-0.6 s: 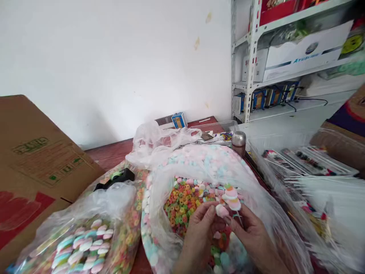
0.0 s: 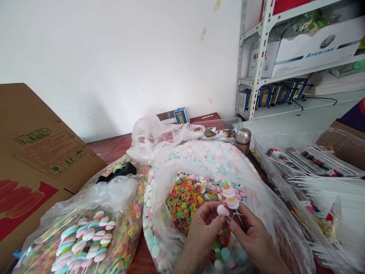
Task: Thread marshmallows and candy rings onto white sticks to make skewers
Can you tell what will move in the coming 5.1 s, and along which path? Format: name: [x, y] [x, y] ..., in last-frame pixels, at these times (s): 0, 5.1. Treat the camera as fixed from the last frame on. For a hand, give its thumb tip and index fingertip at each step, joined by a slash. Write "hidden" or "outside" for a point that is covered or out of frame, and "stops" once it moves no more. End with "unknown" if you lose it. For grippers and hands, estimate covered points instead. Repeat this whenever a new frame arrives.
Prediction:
left hand: [228, 215]/[224, 208] [115, 242]/[119, 232]

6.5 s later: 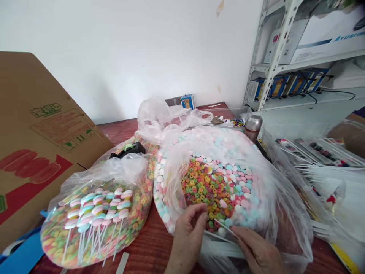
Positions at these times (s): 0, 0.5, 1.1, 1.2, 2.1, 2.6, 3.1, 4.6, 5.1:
white stick: [226, 228] [243, 220] [250, 186] [246, 183] [240, 184] [250, 185] [247, 186] [226, 203] [226, 205]
pink marshmallow: hidden hidden [222, 198] [222, 198] [225, 198] [227, 196] [229, 197] [212, 187] [214, 189]
white marshmallow: hidden hidden hidden hidden hidden [242, 188] [236, 195] hidden hidden
left hand: [202, 209]/[204, 204] [217, 211]/[217, 200] [222, 200]/[226, 201] [224, 199]/[224, 197] [227, 198]/[228, 193] [226, 193]/[227, 193] [228, 195]/[228, 194] [215, 189]/[210, 185] [218, 193]/[212, 186]
right hand: [238, 239]/[229, 230] [243, 223]/[236, 216] [252, 188]/[245, 188] [248, 184]/[241, 181] [248, 188]/[243, 188] [244, 187]/[245, 193] [237, 187]/[236, 192] [232, 214]/[222, 209] unknown

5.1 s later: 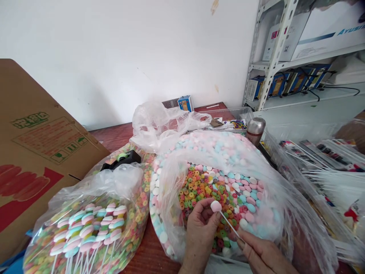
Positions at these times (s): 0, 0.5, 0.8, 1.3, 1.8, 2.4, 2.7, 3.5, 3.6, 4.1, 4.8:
white stick: [232, 225] [232, 229] [230, 227] [225, 208] [211, 197] [208, 204] [212, 208] [240, 216] [242, 213] [260, 188] [243, 190]
pink marshmallow: [216, 206] [219, 210] [219, 212] [220, 205] [206, 194] [203, 201] [207, 204] [238, 213] [241, 212] [254, 184] [235, 187]
white marshmallow: hidden [218, 208] [218, 209] [219, 203] [205, 193] [202, 199] [204, 203] [237, 211] [240, 206] [252, 181] [234, 184]
orange candy ring: hidden hidden hidden hidden hidden [184, 192] [192, 195] [227, 185] [231, 184] [250, 178] [229, 180]
left hand: [221, 212]/[214, 202] [223, 215]/[219, 208] [221, 215]/[220, 210] [202, 218]/[205, 205] [189, 197]/[193, 194] [186, 192]/[187, 193] [192, 196]/[193, 196] [237, 213]/[239, 213] [241, 214]/[244, 213] [231, 180]/[237, 182] [241, 199]/[239, 200]

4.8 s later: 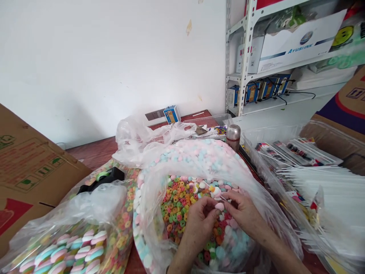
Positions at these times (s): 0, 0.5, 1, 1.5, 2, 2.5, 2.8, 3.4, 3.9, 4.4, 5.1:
white stick: [225, 198] [225, 204] [224, 223] [226, 226] [222, 224] [217, 218] [213, 227] [211, 249] [239, 221] [246, 246] [245, 264]
pink marshmallow: [218, 196] [218, 198] [221, 220] [221, 221] [217, 218] [213, 214] [208, 222] [209, 245] [235, 214] [241, 240] [240, 259]
white marshmallow: [217, 193] [216, 196] [219, 218] [219, 218] [215, 215] [211, 212] [206, 219] [221, 216] [233, 213] [239, 238] [238, 256]
orange candy ring: [212, 190] [212, 193] [215, 213] [216, 214] [211, 211] [210, 210] [203, 216] [219, 213] [231, 210] [235, 235] [233, 252]
pink and white marshmallow: [220, 207] [217, 206] [201, 199] [204, 201] [205, 202] [207, 206] [199, 211] [204, 233] [228, 205] [230, 229] [227, 246]
left hand: [222, 209]/[220, 210] [220, 213]/[215, 202] [205, 201]/[201, 196] [207, 205]/[205, 198] [204, 206]/[206, 199] [207, 214]/[210, 204] [190, 209]/[192, 201] [193, 222]/[206, 238] [208, 269]/outside [207, 250]/[214, 246] [200, 243]/[203, 231]
right hand: [222, 200]/[220, 204] [218, 207]/[215, 207] [232, 232]/[222, 228] [229, 234]/[225, 241] [223, 230]/[220, 242] [217, 221]/[209, 225] [215, 230]/[215, 244] [213, 260]/[207, 251] [238, 225]/[236, 229] [249, 255]/[242, 247] [247, 271]/outside

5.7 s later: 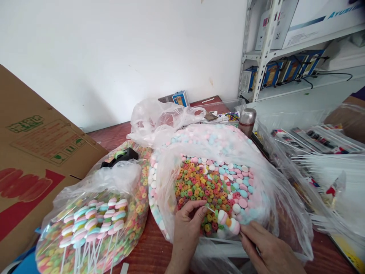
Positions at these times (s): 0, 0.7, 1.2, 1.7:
white stick: [240, 232] [265, 216] [244, 197] [246, 204]
pink marshmallow: [235, 228] [262, 210] [241, 193] [242, 197]
white marshmallow: [233, 225] [261, 208] [239, 191] [240, 195]
orange candy ring: [229, 222] [259, 203] [236, 189] [239, 192]
pink and white marshmallow: [222, 218] [254, 197] [232, 187] [234, 186]
green candy ring: [206, 205] [250, 191] [227, 184] [229, 182]
left hand: [204, 206]/[206, 204] [230, 202]/[237, 197] [231, 210]/[240, 205] [238, 215]/[231, 209]
right hand: [243, 237]/[238, 239] [261, 220]/[253, 214] [246, 200]/[244, 203] [239, 207]/[237, 208]

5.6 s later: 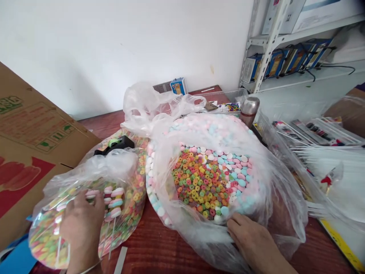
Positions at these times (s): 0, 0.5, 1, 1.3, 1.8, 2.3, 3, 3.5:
white stick: hidden [231, 210] [246, 186] [254, 174] [240, 170] [229, 187] [237, 179] [231, 194]
pink marshmallow: hidden hidden hidden hidden hidden [228, 178] [221, 176] [216, 174]
left hand: [99, 189]/[96, 186] [221, 205]/[219, 200] [219, 187]/[221, 181] [239, 182]/[246, 182] [232, 180]/[227, 177] [226, 175]/[227, 173] [226, 176]/[221, 170] [218, 176]/[213, 173]
right hand: [235, 229]/[231, 234] [244, 222]/[242, 228] unknown

